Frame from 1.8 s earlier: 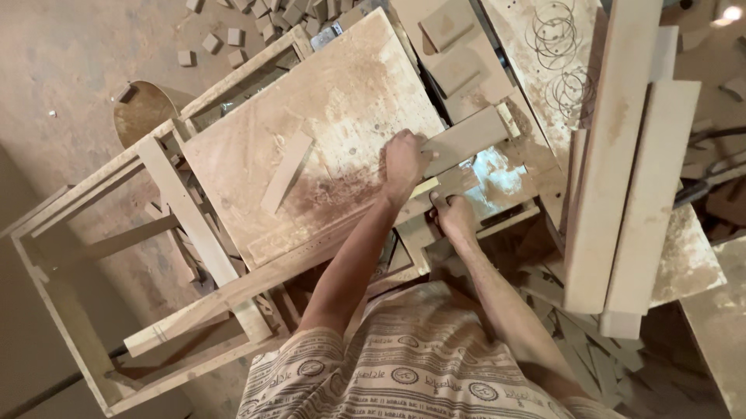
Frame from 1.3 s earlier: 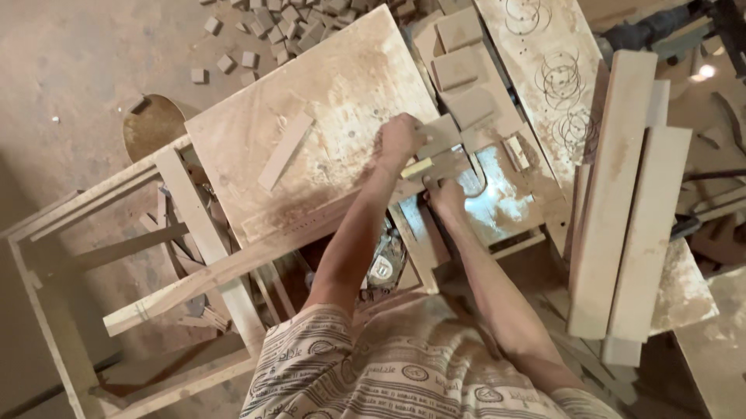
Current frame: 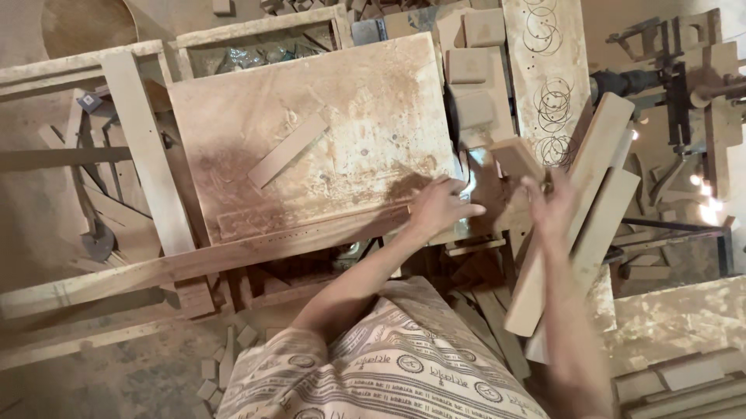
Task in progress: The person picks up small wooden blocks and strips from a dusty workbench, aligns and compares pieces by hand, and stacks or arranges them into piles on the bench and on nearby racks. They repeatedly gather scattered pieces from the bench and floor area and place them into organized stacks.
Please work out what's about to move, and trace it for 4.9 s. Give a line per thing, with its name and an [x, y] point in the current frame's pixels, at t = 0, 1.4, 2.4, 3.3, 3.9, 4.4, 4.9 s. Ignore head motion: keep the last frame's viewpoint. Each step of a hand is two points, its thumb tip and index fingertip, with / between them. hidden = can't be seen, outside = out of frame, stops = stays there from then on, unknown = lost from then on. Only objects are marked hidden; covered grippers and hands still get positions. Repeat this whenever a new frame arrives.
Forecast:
sliding wooden saw table with fence: [312, 137] [310, 147] [315, 142] [305, 85] [317, 138] [326, 136] [326, 136]
short wooden board: [516, 161] [462, 182] [453, 177] [441, 128] [454, 179] hidden hidden
thin wooden strip: [288, 151] [288, 151] [288, 151] [288, 151] [288, 151] [339, 167] [397, 185]
left hand: [478, 211]/[464, 188] [433, 187]/[438, 167] [437, 235]/[448, 179] [426, 179]/[437, 124] [443, 186]/[452, 162] [335, 74]/[304, 38] [374, 187]/[388, 186]
right hand: [520, 176]/[536, 174] [477, 174]/[478, 159] [477, 187]/[478, 181] [503, 231]/[501, 222] [455, 186]/[465, 171] [442, 187]/[445, 179] [414, 190]/[420, 176]

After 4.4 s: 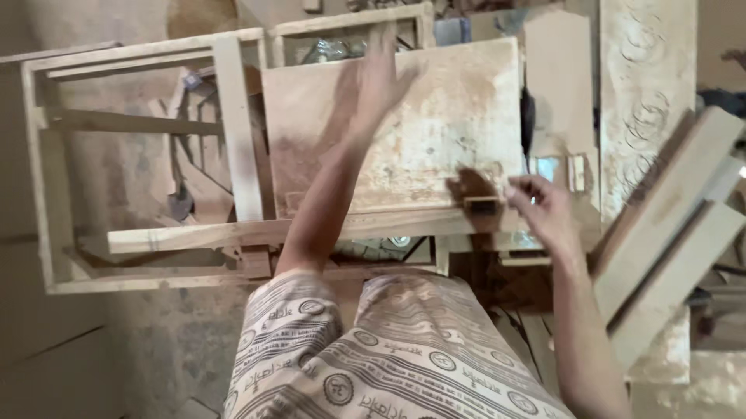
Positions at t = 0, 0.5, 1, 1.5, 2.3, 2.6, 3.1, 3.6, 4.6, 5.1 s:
thin wooden strip: [404, 162] [461, 185] [574, 146] [461, 175] [313, 144] [329, 145] stops
long wooden plank: [664, 204] [664, 204] [664, 204] [664, 204] [651, 233] [522, 195] [415, 184] [329, 199] [336, 165] [365, 181]
left hand: [415, 69]/[392, 33] [437, 184]/[451, 185] [445, 186]/[441, 163] [455, 191]/[462, 172] [309, 155]/[304, 151] [409, 161]/[401, 130] [386, 198]/[380, 181] [318, 189]/[314, 199] [324, 169]/[304, 185] [350, 185]/[336, 188]
right hand: [508, 193]/[512, 185] [479, 191]/[487, 178] [597, 133]/[603, 136] [501, 212]/[495, 217] [605, 263]/[655, 265] [531, 261]/[570, 222] [464, 209]/[466, 212] [472, 208]/[483, 200] [479, 224]/[487, 208] [489, 230]/[492, 211]

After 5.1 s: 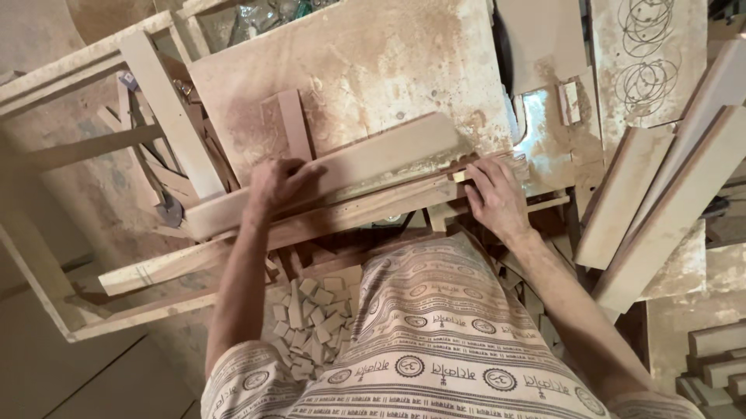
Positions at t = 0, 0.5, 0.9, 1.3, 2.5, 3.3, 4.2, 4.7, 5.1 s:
sliding wooden saw table with fence: [352, 93] [352, 93] [352, 93] [352, 93] [392, 71] [365, 77] [349, 33] [360, 82] [359, 90]
thin wooden strip: [295, 126] [295, 126] [295, 119] [319, 68] [315, 63] stops
long wooden plank: [326, 175] [398, 164] [395, 170] [412, 172] [461, 145] [421, 155] [446, 96] [428, 153] [463, 152]
small yellow-sided box: [463, 176] [464, 176] [479, 167] stops
left hand: [318, 172]/[306, 176] [390, 161]/[375, 161] [309, 130]/[301, 133] [312, 78]/[296, 59] [415, 166]/[414, 138] [395, 152]/[400, 125] [414, 88]/[414, 70] [425, 139]/[423, 119] [432, 146]/[435, 123]
right hand: [470, 188]/[470, 169] [472, 195]/[475, 177] [407, 173]/[402, 141] [411, 182]/[409, 146] [465, 185]/[457, 205] [460, 164]/[452, 185] [451, 119]/[447, 143] [464, 161]/[458, 183] [463, 168]/[458, 193]

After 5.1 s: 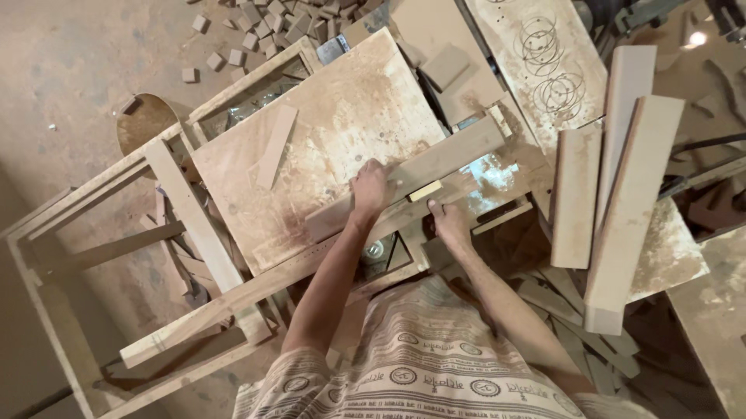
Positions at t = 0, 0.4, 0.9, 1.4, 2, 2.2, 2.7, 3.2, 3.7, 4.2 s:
sliding wooden saw table with fence: [321, 149] [309, 131] [296, 101] [318, 145] [316, 136] [294, 99] [312, 136] [312, 154] stops
long wooden plank: [406, 177] [397, 160] [357, 139] [389, 179] [414, 157] [374, 127] [381, 169] [372, 185] [360, 185] [361, 186]
small wooden block: [444, 66] [444, 66] [444, 66] [444, 66] [444, 66] [444, 66] [444, 66] [444, 66] [444, 66] [354, 4]
small wooden block: hidden hidden [438, 68] [438, 68] [438, 68] [438, 68] [438, 68] [438, 68] [422, 30] [423, 20]
left hand: [395, 184]/[394, 165] [389, 163]/[389, 144] [372, 135]/[366, 120] [384, 187]/[381, 164] [408, 170]/[404, 144] [385, 119]/[378, 102] [390, 166]/[378, 151] [382, 185]/[369, 167] [374, 180]/[356, 163] [374, 180]/[358, 164]
right hand: [428, 199]/[432, 223] [420, 178]/[421, 191] [403, 146]/[407, 161] [429, 192]/[427, 214] [423, 185]/[422, 205] [398, 135]/[405, 150] [419, 183]/[421, 195] [398, 2]/outside [414, 43]/[423, 32] [437, 14]/[442, 9]

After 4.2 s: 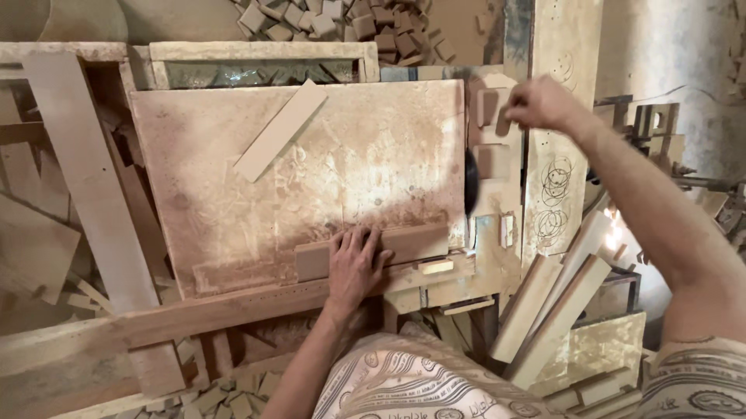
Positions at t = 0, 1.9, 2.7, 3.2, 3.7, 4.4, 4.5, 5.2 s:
sliding wooden saw table with fence: [309, 184] [309, 184] [332, 168] [327, 107] [338, 177] [339, 181] [341, 167] [341, 191]
long wooden plank: [373, 251] [391, 238] [437, 229] [412, 172] [412, 238] [446, 230] [444, 222] [426, 237]
left hand: [389, 251]/[377, 227] [359, 252]/[359, 223] [401, 239]/[406, 216] [396, 176]/[404, 158] [382, 245]/[387, 228] [413, 237]/[413, 219] [411, 225]/[413, 208] [408, 237]/[409, 222]
right hand: [505, 114]/[510, 111] [599, 308]/[595, 301] [408, 264]/[393, 281] [406, 209]/[396, 228] [408, 267]/[396, 286] [408, 263]/[397, 285] [410, 253]/[398, 273] [411, 267]/[402, 282]

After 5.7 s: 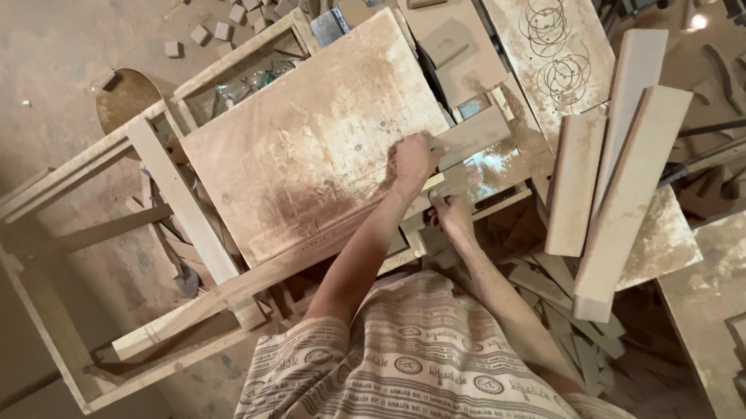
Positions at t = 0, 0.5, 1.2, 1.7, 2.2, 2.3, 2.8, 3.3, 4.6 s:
sliding wooden saw table with fence: [318, 137] [307, 118] [270, 58] [264, 72] [260, 74] [259, 78] [260, 73] [284, 114] [313, 147]
long wooden plank: [463, 140] [453, 121] [405, 63] [400, 124] [520, 56] [508, 52] [487, 25] [504, 43] [466, 137]
small wooden block: [445, 43] [445, 43] [445, 43] [445, 43] [445, 43] [445, 43] outside hidden hidden
small wooden block: hidden hidden [452, 55] [452, 55] [452, 55] [452, 55] [449, 19] hidden hidden
left hand: [449, 147]/[431, 143] [440, 130]/[418, 128] [407, 64]/[392, 52] [393, 137]/[389, 121] [349, 140]/[325, 121] [333, 148]/[309, 131] [335, 152]/[316, 141] [353, 193]/[336, 183] [448, 143]/[446, 127]
right hand: [432, 191]/[432, 215] [422, 174]/[423, 196] [391, 107]/[394, 125] [421, 144]/[434, 126] [528, 68]/[536, 47] [516, 62]/[523, 37] [497, 22]/[507, 5] [517, 49]/[520, 32] [470, 148]/[482, 123]

